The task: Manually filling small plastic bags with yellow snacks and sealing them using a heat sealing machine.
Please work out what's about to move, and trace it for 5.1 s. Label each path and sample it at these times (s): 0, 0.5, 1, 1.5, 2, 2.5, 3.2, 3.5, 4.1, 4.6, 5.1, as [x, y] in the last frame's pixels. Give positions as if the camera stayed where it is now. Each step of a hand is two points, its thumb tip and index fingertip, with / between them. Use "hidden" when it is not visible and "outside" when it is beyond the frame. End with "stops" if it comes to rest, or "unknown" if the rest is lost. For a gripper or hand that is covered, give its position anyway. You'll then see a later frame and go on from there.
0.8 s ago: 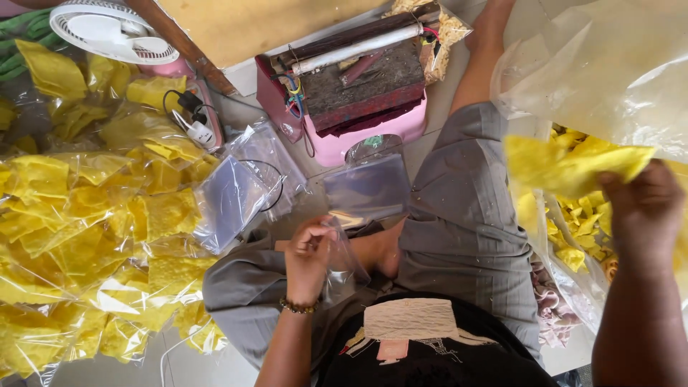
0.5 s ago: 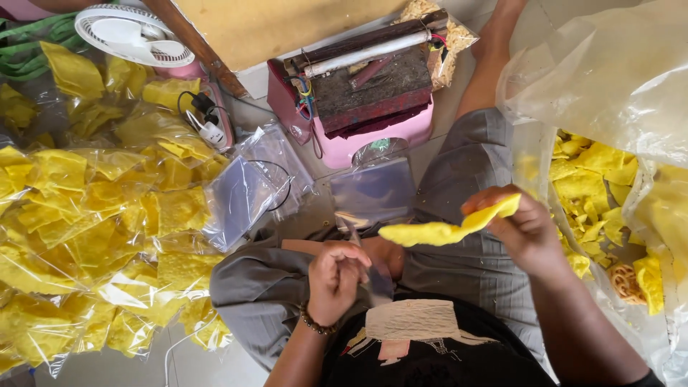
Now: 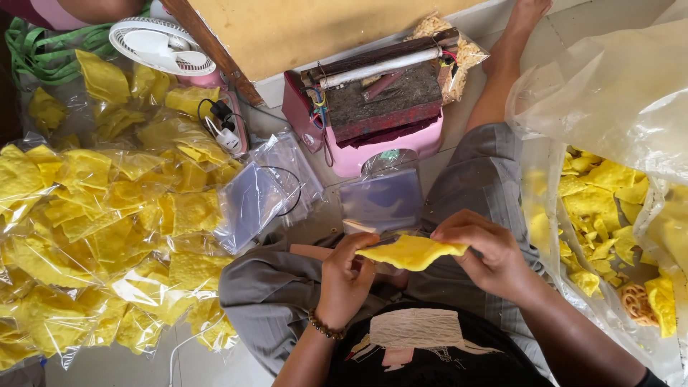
small clear plastic bag: [376, 258] [410, 266] [423, 225] [423, 232] [424, 225] [402, 230] [394, 230] [408, 230] [432, 266] [444, 280] [443, 277]
flat yellow cracker: [413, 252] [408, 256] [422, 229] [419, 243] [423, 238] [402, 241] [395, 241] [407, 239] [427, 278] [439, 289] [437, 285]
flat yellow cracker: hidden hidden hidden hidden hidden hidden hidden [587, 194] [533, 178] [508, 216] [507, 222]
left hand: [368, 259]/[378, 240] [398, 262]/[406, 245] [439, 274]/[414, 228] [415, 253]/[411, 239] [419, 245]/[405, 235] [385, 244]/[368, 260] [376, 244]/[365, 261] [389, 243]/[365, 261] [405, 257]/[389, 247] [416, 268]/[411, 252] [418, 268]/[423, 244]
right hand: [449, 248]/[440, 240] [425, 249]/[416, 242] [436, 235]/[443, 241] [593, 196]/[601, 190] [599, 187]/[602, 190] [622, 243]/[626, 238] [596, 175]/[605, 180] [604, 218]/[612, 211] [580, 199]/[591, 189] [563, 209]/[558, 202] [555, 211]/[537, 199]

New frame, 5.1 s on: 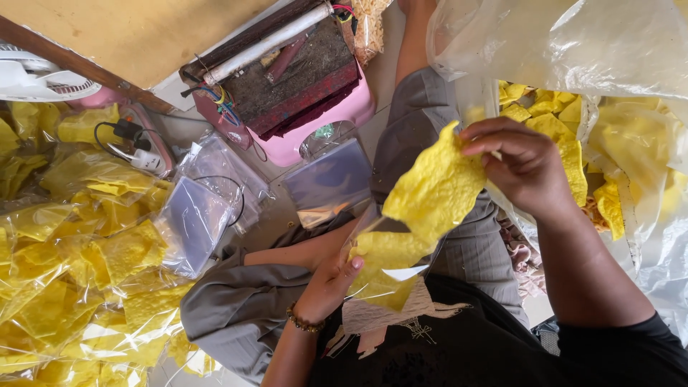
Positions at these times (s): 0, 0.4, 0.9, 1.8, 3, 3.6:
small clear plastic bag: [391, 256] [392, 263] [386, 267] [390, 247] [365, 222] [343, 201]
flat yellow cracker: [387, 267] [388, 282] [383, 290] [389, 271] [366, 236] [342, 206]
flat yellow cracker: [439, 185] [410, 225] [387, 228] [390, 219] [367, 218] [344, 194]
left hand: [360, 258]/[367, 224] [365, 265]/[343, 284] [362, 255]/[371, 231] [370, 243]/[368, 241] [326, 219]/[333, 206] [302, 203]/[302, 182]
right hand: [485, 161]/[461, 154] [448, 187]/[424, 186] [438, 230]/[409, 208] [412, 244]/[411, 233] [411, 191]/[404, 191] [389, 190]/[380, 186]

